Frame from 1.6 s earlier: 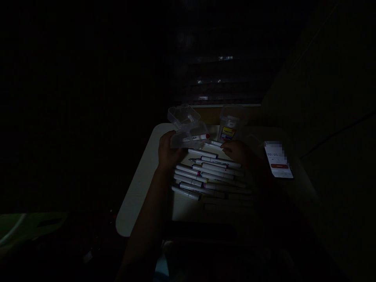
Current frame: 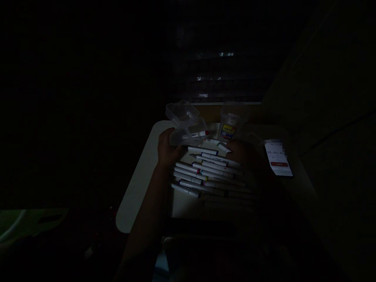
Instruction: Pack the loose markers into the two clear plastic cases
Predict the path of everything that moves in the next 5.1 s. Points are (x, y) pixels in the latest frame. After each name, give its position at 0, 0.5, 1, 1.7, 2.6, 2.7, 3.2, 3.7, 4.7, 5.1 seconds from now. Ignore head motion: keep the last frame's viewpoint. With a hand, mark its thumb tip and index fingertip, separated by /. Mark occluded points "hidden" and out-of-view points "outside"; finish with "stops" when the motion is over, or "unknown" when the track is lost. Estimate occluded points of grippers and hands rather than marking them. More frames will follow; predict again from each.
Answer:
white marker with green end: (224, 148) (237, 153) (234, 148) (243, 131) (212, 137) (211, 138) (210, 139) (209, 139) (194, 138) (194, 138)
right hand: (228, 153)/(226, 151) (239, 140)/(238, 121) (242, 134)/(245, 111) (256, 130)/(279, 110) (226, 138)/(226, 132) (225, 139)/(224, 134) (223, 140)/(220, 135) (224, 140)/(221, 136) (226, 138)/(222, 135) (228, 154)/(227, 148)

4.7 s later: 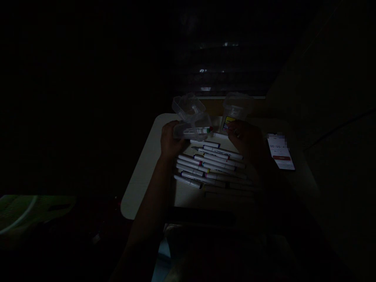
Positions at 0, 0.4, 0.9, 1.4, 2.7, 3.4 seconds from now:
white marker with dark blue end: (208, 143) (208, 143) (208, 143) (208, 143) (220, 146) (224, 148)
right hand: (229, 131)/(225, 128) (230, 148)/(229, 142) (231, 149)/(229, 147) (227, 152)/(223, 149) (226, 152)/(224, 149) (222, 150)/(218, 146)

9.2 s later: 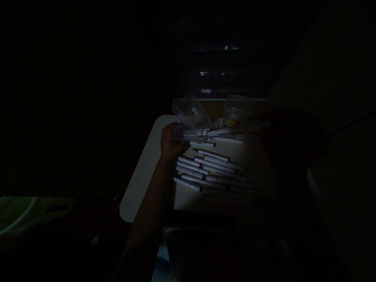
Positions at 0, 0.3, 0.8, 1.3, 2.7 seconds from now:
white marker with dark blue end: (235, 130) (218, 132) (214, 135) (209, 135) (195, 136)
right hand: (258, 129)/(256, 120) (236, 135)/(238, 127) (228, 139)/(226, 133) (226, 138)/(223, 135) (228, 157)/(225, 155)

